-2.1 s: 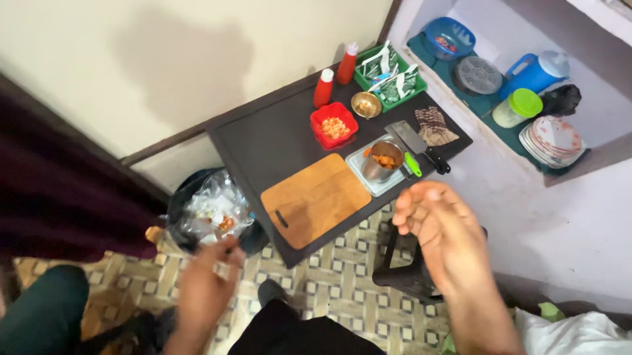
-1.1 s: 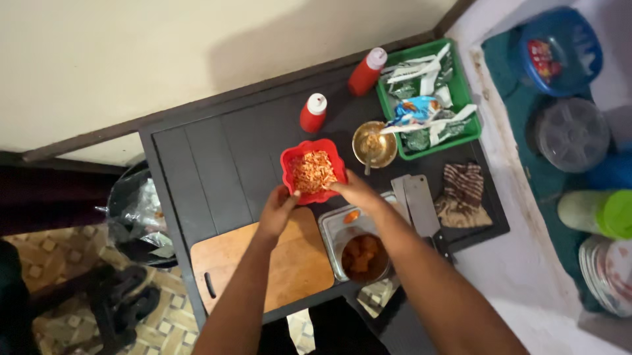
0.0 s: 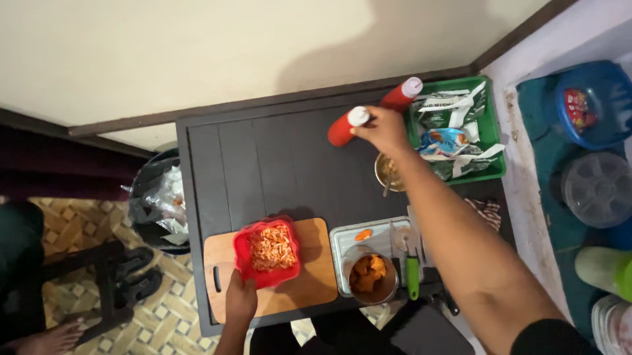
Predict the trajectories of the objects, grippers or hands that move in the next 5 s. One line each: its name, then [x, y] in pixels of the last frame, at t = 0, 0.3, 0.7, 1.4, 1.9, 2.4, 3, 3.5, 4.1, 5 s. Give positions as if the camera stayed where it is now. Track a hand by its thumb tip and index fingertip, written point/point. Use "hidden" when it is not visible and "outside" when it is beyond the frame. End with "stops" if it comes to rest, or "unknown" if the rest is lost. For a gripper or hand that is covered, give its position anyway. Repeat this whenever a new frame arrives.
red plastic bowl of shredded food: [268, 252] [266, 260] [272, 263] [276, 263] [276, 263] [288, 254] [272, 272] [272, 277] [279, 268] [266, 271]
red squeeze bottle with white cap: [347, 127] [392, 116] [399, 122] stops
left hand: [249, 278]/[247, 268] [247, 287]/[245, 271] [253, 289]/[250, 275] [244, 286]/[226, 259] [246, 279]/[230, 253] [211, 285]/[214, 276] [239, 297]/[239, 289] [235, 303]/[237, 289] [158, 273]/[157, 272] [244, 314]/[253, 297]
right hand: [352, 132]/[357, 111] [397, 116]/[407, 104] [398, 130]/[417, 107] [277, 200]/[292, 196] [289, 227]/[291, 208] [309, 271]/[319, 270] [300, 281]/[309, 275] [301, 299]/[312, 287] [296, 259]/[301, 257] [277, 300]/[275, 291]

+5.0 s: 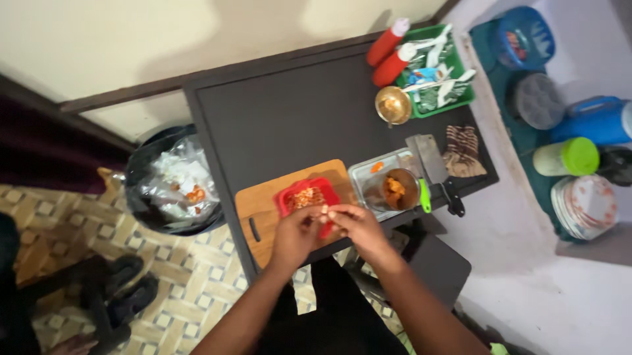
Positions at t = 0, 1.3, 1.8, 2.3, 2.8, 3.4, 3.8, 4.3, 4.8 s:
orange piece of chicken: [377, 167] [360, 173] [351, 140] [320, 174] [314, 185] [315, 189] [316, 194] [314, 201] [300, 202]
left hand: [321, 219]/[323, 206] [365, 200]/[347, 198] [335, 185]/[329, 177] [327, 184]/[333, 180] [319, 194]/[326, 190] [322, 196]/[318, 180] [325, 198]/[322, 187] [322, 205]/[318, 195] [308, 205]/[301, 196]
right hand: [334, 214]/[329, 210] [370, 170]/[366, 168] [366, 143]/[364, 134] [330, 185]/[336, 179] [332, 196]/[331, 188] [336, 194]/[333, 184] [337, 194]/[334, 186] [335, 196]/[332, 190] [328, 192]/[319, 188]

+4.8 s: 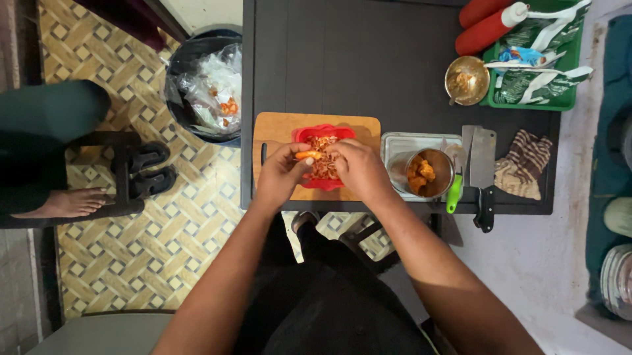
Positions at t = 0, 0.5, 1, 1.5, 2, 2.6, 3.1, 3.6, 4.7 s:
orange piece of chicken: [309, 155] [319, 155] [319, 152] [298, 145] [327, 156] [323, 152] [314, 149] [323, 155] [314, 149]
left hand: [311, 160]/[310, 148] [320, 159]/[321, 148] [318, 159]/[322, 147] [304, 150]/[307, 140] [322, 163]/[326, 154] [328, 158]/[332, 151] [318, 154]/[321, 147] [322, 161]/[330, 147] [316, 154]/[320, 146]
right hand: [338, 155]/[329, 147] [328, 166]/[335, 156] [324, 159]/[323, 143] [335, 155]/[333, 140] [334, 157]/[326, 147] [336, 159]/[334, 148] [347, 152]/[341, 147] [329, 159]/[329, 150] [344, 156]/[341, 149]

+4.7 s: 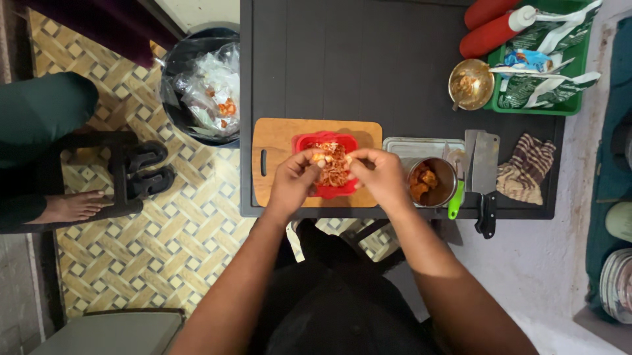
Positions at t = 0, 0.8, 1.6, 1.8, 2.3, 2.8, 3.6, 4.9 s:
orange piece of chicken: [320, 158] [333, 163] [328, 162] [329, 164] [325, 161] [327, 162] [332, 171] [333, 173]
left hand: [322, 163]/[326, 154] [333, 172]/[335, 159] [329, 171]/[334, 158] [332, 172]/[336, 161] [329, 170]/[331, 156] [333, 171]/[336, 159] [335, 178]/[337, 166] [334, 180]/[336, 175]
right hand: [350, 165]/[348, 157] [340, 169]/[341, 159] [339, 170]/[340, 162] [337, 175]/[341, 168] [345, 170]/[342, 163] [347, 165]/[343, 160] [346, 169]/[350, 166] [339, 175]/[342, 171]

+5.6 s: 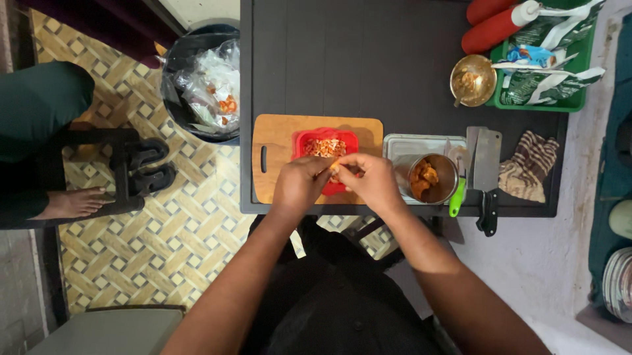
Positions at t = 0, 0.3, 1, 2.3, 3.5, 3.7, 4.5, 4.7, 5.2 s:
right hand: [339, 171]/[337, 162] [337, 174]/[341, 167] [346, 168]/[342, 162] [346, 169]/[349, 165] [336, 173]/[333, 168] [338, 175]/[334, 170] [338, 176]/[339, 166] [338, 172]/[339, 164] [342, 174]/[342, 169]

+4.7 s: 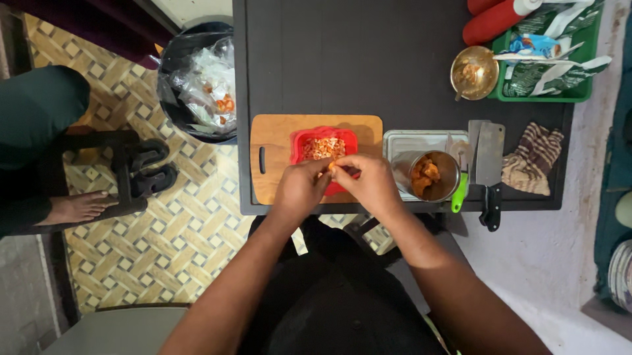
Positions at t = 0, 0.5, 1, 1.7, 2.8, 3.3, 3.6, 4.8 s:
orange piece of chicken: [332, 167] [330, 167] [326, 169] [319, 181] stops
left hand: [332, 174]/[334, 158] [329, 172]/[335, 164] [329, 173]/[334, 168] [322, 190]/[325, 188] [319, 189]/[320, 183] [318, 186]/[321, 182] [318, 189]/[320, 185] [320, 185]/[331, 176]
right hand: [334, 170]/[334, 161] [338, 171]/[339, 166] [343, 180]/[337, 170] [335, 189]/[335, 188] [329, 194]/[333, 186] [325, 190]/[328, 180] [323, 195]/[326, 187] [322, 183]/[324, 169]

